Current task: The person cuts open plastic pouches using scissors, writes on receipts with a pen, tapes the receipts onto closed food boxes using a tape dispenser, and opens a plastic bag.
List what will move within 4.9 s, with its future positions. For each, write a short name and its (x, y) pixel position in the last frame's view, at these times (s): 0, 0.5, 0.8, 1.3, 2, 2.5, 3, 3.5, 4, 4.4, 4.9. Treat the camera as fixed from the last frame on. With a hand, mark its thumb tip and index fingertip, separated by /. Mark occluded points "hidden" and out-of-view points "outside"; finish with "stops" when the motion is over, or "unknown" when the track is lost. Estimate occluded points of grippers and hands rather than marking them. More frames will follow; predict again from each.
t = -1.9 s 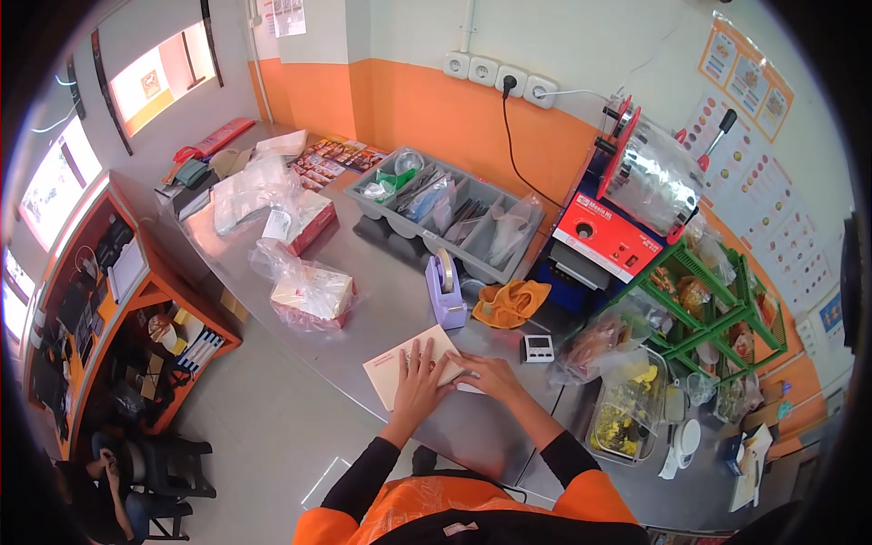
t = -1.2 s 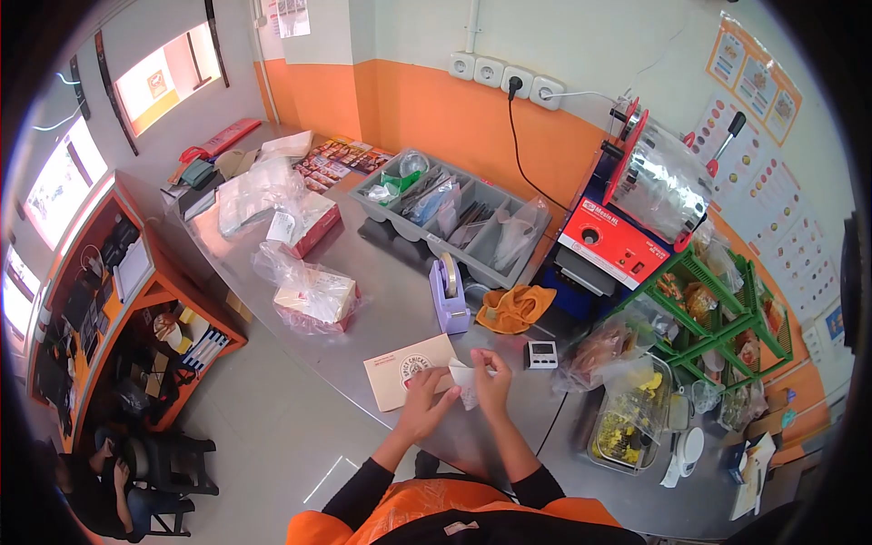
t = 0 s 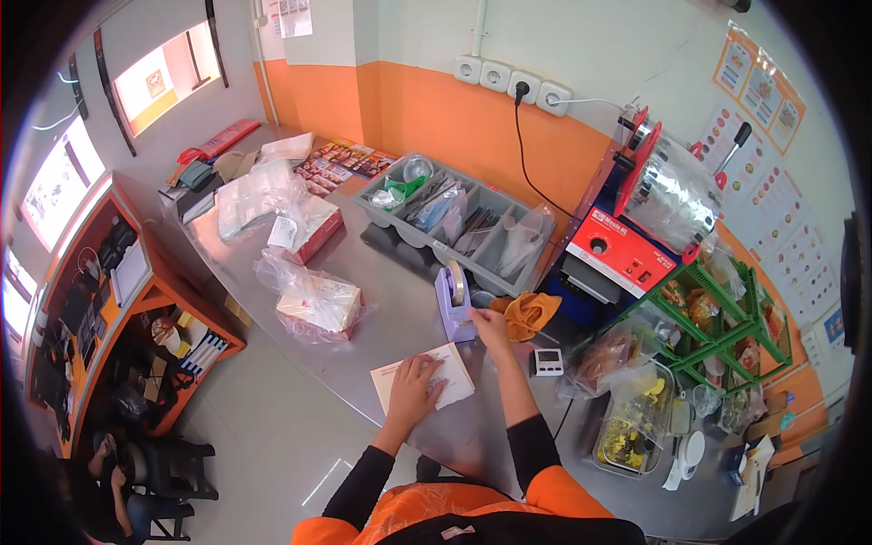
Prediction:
orange Mang Katsu food box: hidden hidden hidden hidden hidden (743, 461) (743, 461) (740, 464) (719, 488) (728, 501) (721, 504)
left hand: (445, 383)/(437, 367) (439, 388)/(427, 367) (438, 388)/(421, 368) (440, 389)/(427, 349) (443, 393)/(439, 363) (441, 397)/(447, 367) unknown
right hand: (469, 310)/(468, 316) (457, 343)/(459, 346) (427, 354)/(432, 349) (467, 315)/(474, 312) (462, 347)/(461, 348) (455, 363)/(469, 347) unknown

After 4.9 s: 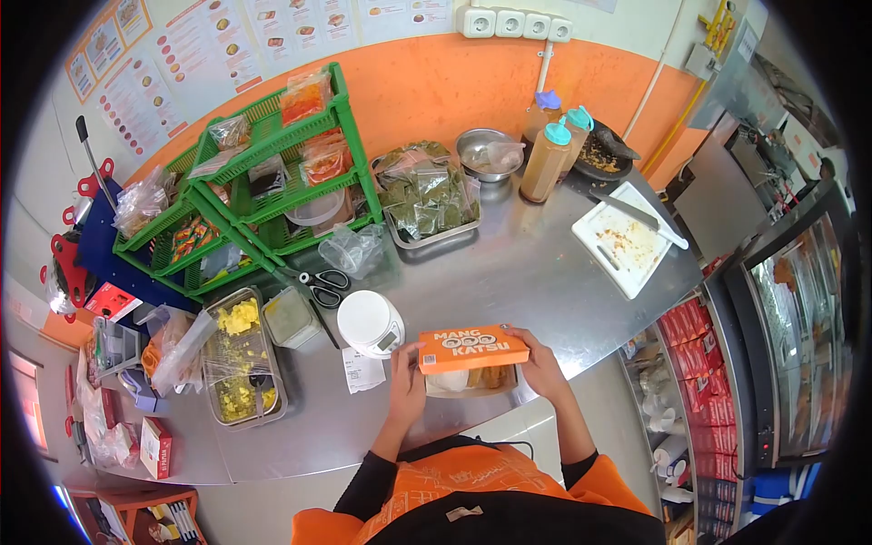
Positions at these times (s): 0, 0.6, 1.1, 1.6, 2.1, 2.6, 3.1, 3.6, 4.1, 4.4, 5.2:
orange Mang Katsu food box: (471, 361) (469, 364) (466, 364) (465, 363) (465, 363) (462, 362) (442, 378) (213, 462) (171, 456) stops
white paper receipt: (362, 369) (362, 369) (362, 369) (356, 357) (371, 341) (488, 354) (468, 371) (224, 447) (175, 443) (166, 447) (168, 448)
left hand: (418, 369)/(421, 344) (434, 393)/(438, 364) (442, 407)/(450, 385) (448, 411)/(450, 386) (455, 408)/(452, 382) (467, 395)/(427, 347) (440, 417)/(396, 358) (242, 490)/(183, 467) (188, 472)/(155, 467) (189, 471)/(164, 449) (186, 469)/(172, 461)
right hand: (514, 353)/(507, 331) (505, 394)/(502, 346) (424, 368)/(425, 332) (356, 356)/(361, 336) (383, 343)/(388, 333) (490, 358)/(502, 353) (472, 378)/(478, 363) (228, 455)/(228, 420) (175, 446)/(178, 427) (161, 424)/(166, 409) (147, 402)/(153, 404)

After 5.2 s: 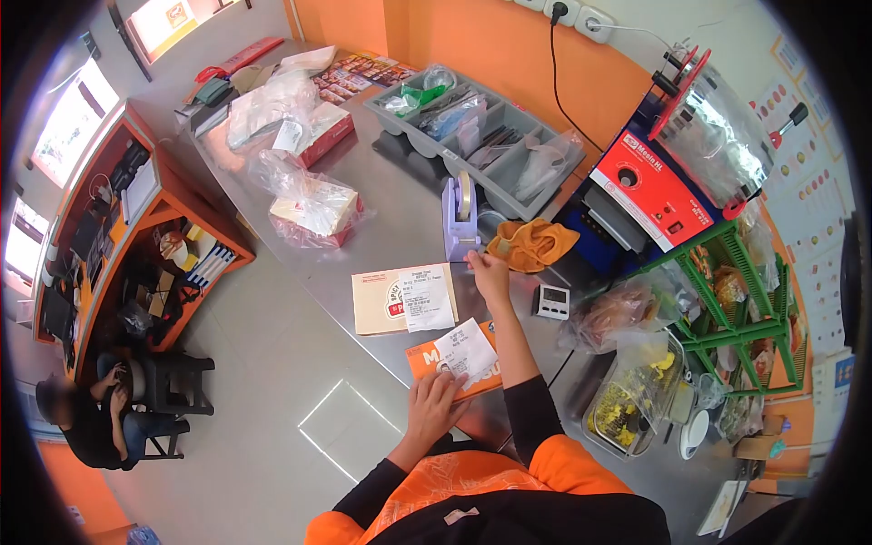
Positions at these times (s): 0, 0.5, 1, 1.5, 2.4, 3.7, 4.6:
white paper receipt: (466, 353) (466, 354) (466, 356) (467, 364) (482, 369) stops
left hand: (467, 400)/(462, 377) (468, 397)/(464, 374) (464, 398)/(461, 374) (464, 404)/(460, 376) (473, 376)/(465, 357) (487, 371)/(472, 343) (492, 372)/(477, 329)
right hand: (467, 252)/(464, 259) (491, 370)/(488, 365) (471, 395)/(471, 382) (472, 396)/(484, 373) (502, 300)/(510, 290) (478, 323)/(483, 317) (475, 252)/(474, 254)

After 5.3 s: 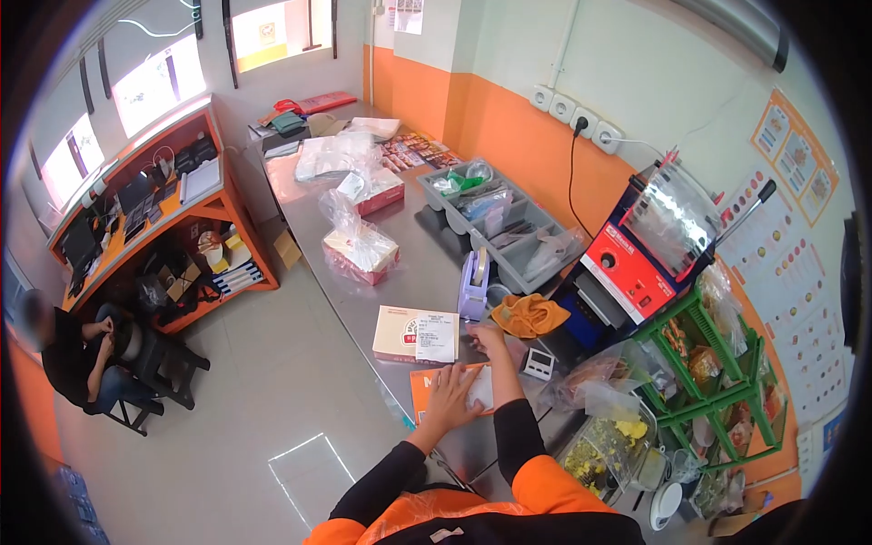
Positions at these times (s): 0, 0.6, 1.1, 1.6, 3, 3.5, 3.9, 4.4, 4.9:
orange Mang Katsu food box: (452, 392) (454, 393) (453, 390) (451, 394) (387, 288) stops
white paper receipt: (480, 390) (479, 388) (474, 383) (476, 385) (404, 289) stops
cream food box in a knotted plastic bag: (360, 249) (360, 249) (360, 249) (360, 249) (295, 161) (288, 139) (289, 145) (280, 148) (280, 148)
red food box with receipt in a plastic bag: (372, 189) (372, 189) (372, 189) (372, 189) (372, 189) (345, 162) (305, 138) (309, 146) (309, 146)
left hand: (479, 403)/(475, 368) (481, 408)/(488, 386) (466, 417)/(481, 401) (337, 257)/(317, 229) (276, 145)/(278, 152) (279, 129)/(280, 137) (283, 138)/(286, 145) (266, 142)/(273, 142) (294, 136)/(305, 138)
right hand: (466, 326)/(470, 330) (490, 389)/(499, 387) (490, 390)/(495, 395) (469, 379)/(498, 382) (355, 175)/(374, 167) (357, 140)/(367, 146) (314, 119)/(325, 121) (357, 140)/(361, 136) (360, 140)/(360, 141)

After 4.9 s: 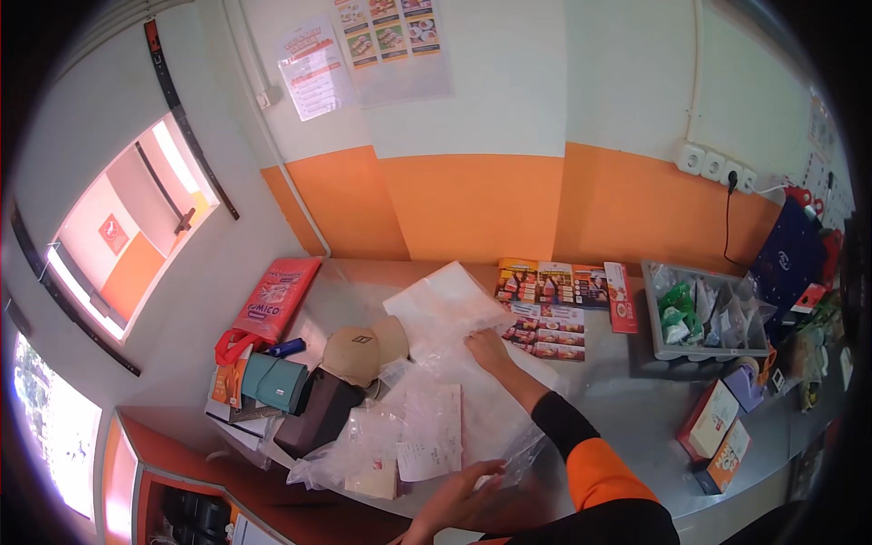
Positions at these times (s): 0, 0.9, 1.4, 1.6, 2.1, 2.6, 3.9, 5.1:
clear plastic bag: (477, 402) (630, 462) (618, 443) (635, 442) (647, 444) (651, 448) (665, 452) (650, 494)
left hand: (501, 484)/(500, 461) (571, 509)/(575, 493) (571, 497)/(570, 486) (595, 489)/(591, 484) (622, 491)/(620, 490) (623, 493)/(619, 491) (640, 503)/(638, 498) (622, 515)/(620, 499)
right hand: (471, 346)/(470, 346) (665, 402)/(666, 403) (653, 410)/(658, 399) (627, 475)/(629, 459) (635, 501)/(635, 488) (640, 499)/(638, 494) (651, 496)/(650, 495) (678, 491)/(677, 488)

